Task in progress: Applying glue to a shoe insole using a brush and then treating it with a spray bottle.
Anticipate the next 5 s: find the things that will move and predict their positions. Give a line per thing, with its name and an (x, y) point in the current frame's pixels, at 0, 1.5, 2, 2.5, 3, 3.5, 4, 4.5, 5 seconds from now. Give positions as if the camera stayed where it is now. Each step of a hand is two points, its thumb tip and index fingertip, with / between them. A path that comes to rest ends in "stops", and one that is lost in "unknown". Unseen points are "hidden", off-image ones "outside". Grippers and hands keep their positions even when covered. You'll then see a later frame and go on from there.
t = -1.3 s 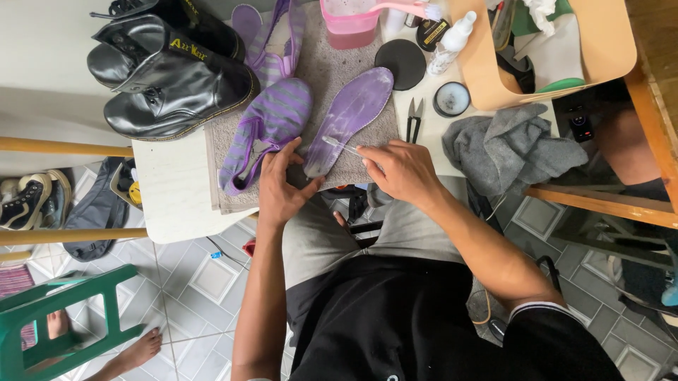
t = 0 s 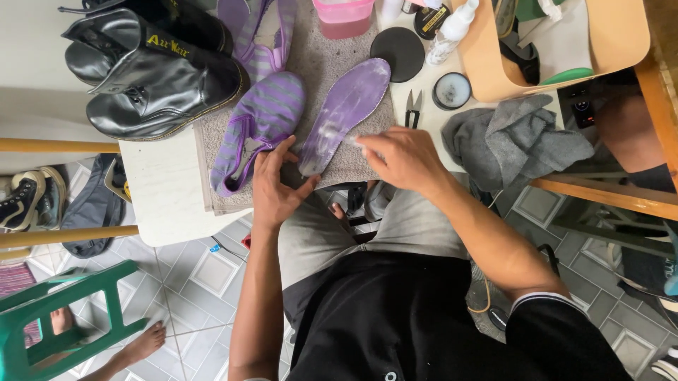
clear toothbrush: (358, 142) (351, 148) (351, 149) (351, 148) (350, 154) (349, 162) (333, 176) (346, 153) (346, 162)
right hand: (366, 154)/(354, 152) (367, 156)/(360, 153) (368, 158)/(360, 153) (370, 156)/(361, 151) (370, 156)/(360, 154) (360, 161)/(351, 161) (359, 177)/(343, 170) (364, 165)/(354, 156) (361, 166)/(349, 161)

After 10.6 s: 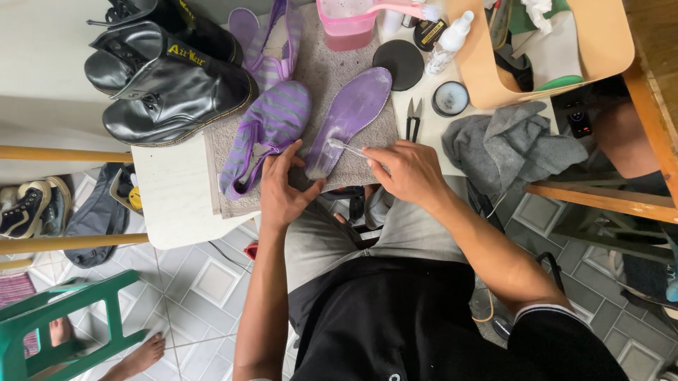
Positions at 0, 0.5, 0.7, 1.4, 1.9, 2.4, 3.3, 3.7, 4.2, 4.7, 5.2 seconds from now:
clear toothbrush: (358, 152) (357, 152) (358, 151) (357, 152) (360, 145) (360, 144) (353, 152) (358, 145) (352, 148) (360, 138) (373, 135)
right hand: (373, 161)/(364, 155) (371, 163)/(361, 157) (373, 161)/(362, 155) (373, 161)/(363, 155) (372, 160)/(362, 154) (372, 160)/(360, 154) (369, 163)/(360, 158) (371, 158)/(363, 151) (361, 163)/(350, 156) (374, 158)/(358, 150) (386, 162)/(374, 152)

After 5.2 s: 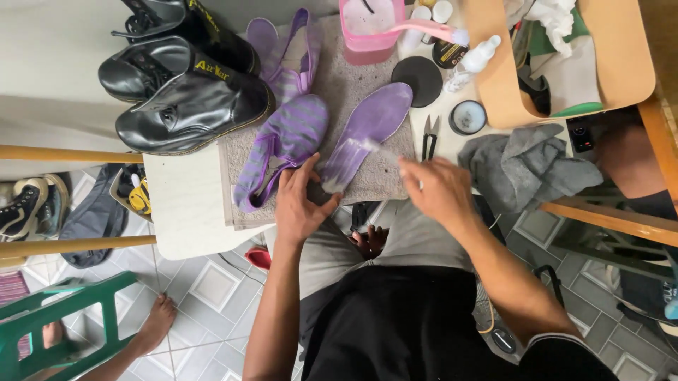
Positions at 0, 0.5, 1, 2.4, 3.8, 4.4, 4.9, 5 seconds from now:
clear toothbrush: (390, 155) (377, 150) (367, 154) (408, 128) (393, 118) (350, 98) stops
small white spray bottle: (472, 64) (472, 64) (472, 64) (472, 64) (472, 64) (472, 64) (466, 79) (489, 93)
purple insole: (366, 134) (363, 136) (363, 137) (363, 132) (365, 144) (362, 148) stops
left hand: (340, 199)/(316, 157) (338, 198)/(319, 159) (337, 199)/(322, 165) (353, 187)/(327, 167) (349, 195)/(321, 180) (345, 196)/(323, 171) (330, 198)/(311, 172) (331, 203)/(314, 178)
right hand: (402, 181)/(390, 171) (390, 162)/(381, 156) (386, 152)/(375, 151) (429, 150)/(420, 137) (403, 133)/(396, 116) (492, 44)/(504, 13) (474, 87)/(482, 58) (486, 97)/(515, 61)

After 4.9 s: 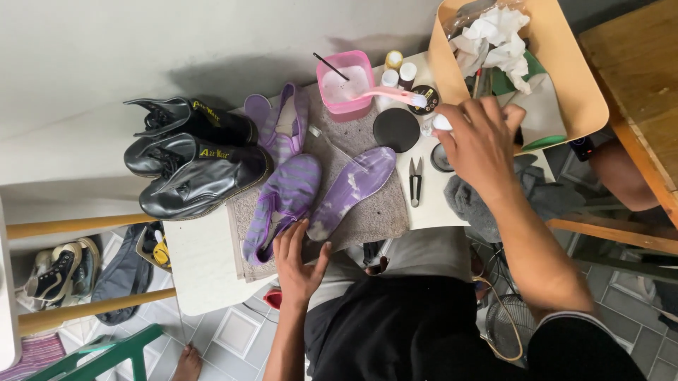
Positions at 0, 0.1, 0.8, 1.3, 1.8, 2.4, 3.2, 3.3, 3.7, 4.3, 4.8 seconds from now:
small white spray bottle: (438, 124) (458, 137) (513, 266) (613, 271) (506, 236) (393, 225) (401, 201) (407, 197) (427, 187) (438, 187) (404, 208)
left hand: (328, 243)/(308, 221) (329, 248)/(311, 227) (458, 251)/(466, 222) (521, 224)/(516, 209) (331, 252)/(317, 232) (272, 252)/(257, 249) (257, 258)/(244, 255) (243, 261)/(228, 256) (227, 275)/(209, 268) (195, 316)/(190, 297) (202, 355)/(199, 354)
right hand: (443, 132)/(443, 111) (451, 144)/(468, 114) (533, 269)/(504, 253) (637, 281)/(635, 253) (497, 244)/(499, 209) (392, 243)/(377, 207) (401, 214)/(385, 179) (408, 212)/(394, 175) (427, 201)/(422, 166) (436, 201)/(428, 167) (405, 218)/(394, 188)

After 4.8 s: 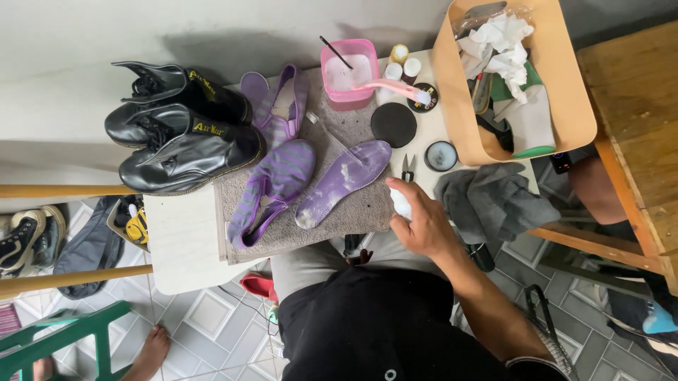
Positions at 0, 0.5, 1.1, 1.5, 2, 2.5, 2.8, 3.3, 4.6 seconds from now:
clear toothbrush: (335, 138) (335, 138) (335, 138) (337, 132) (370, 85) (388, 114) (399, 131) (352, 202) (347, 195)
small white spray bottle: (400, 202) (489, 126) (449, 110) (442, 108) stops
left hand: (173, 335)/(171, 334) outside (328, 312)/(346, 288) (323, 285)/(320, 257) (312, 265)/(305, 250) (295, 256)/(285, 246) (309, 270)/(304, 266) (319, 234)/(298, 208) (320, 232)/(305, 212)
right hand: (400, 212)/(392, 181) (477, 128)/(503, 103) (443, 107)/(461, 70) (340, 148)/(346, 128) (381, 102)/(387, 97) (378, 83)/(384, 88) (410, 144)/(408, 145) (368, 213)/(358, 204) (356, 216)/(347, 210)

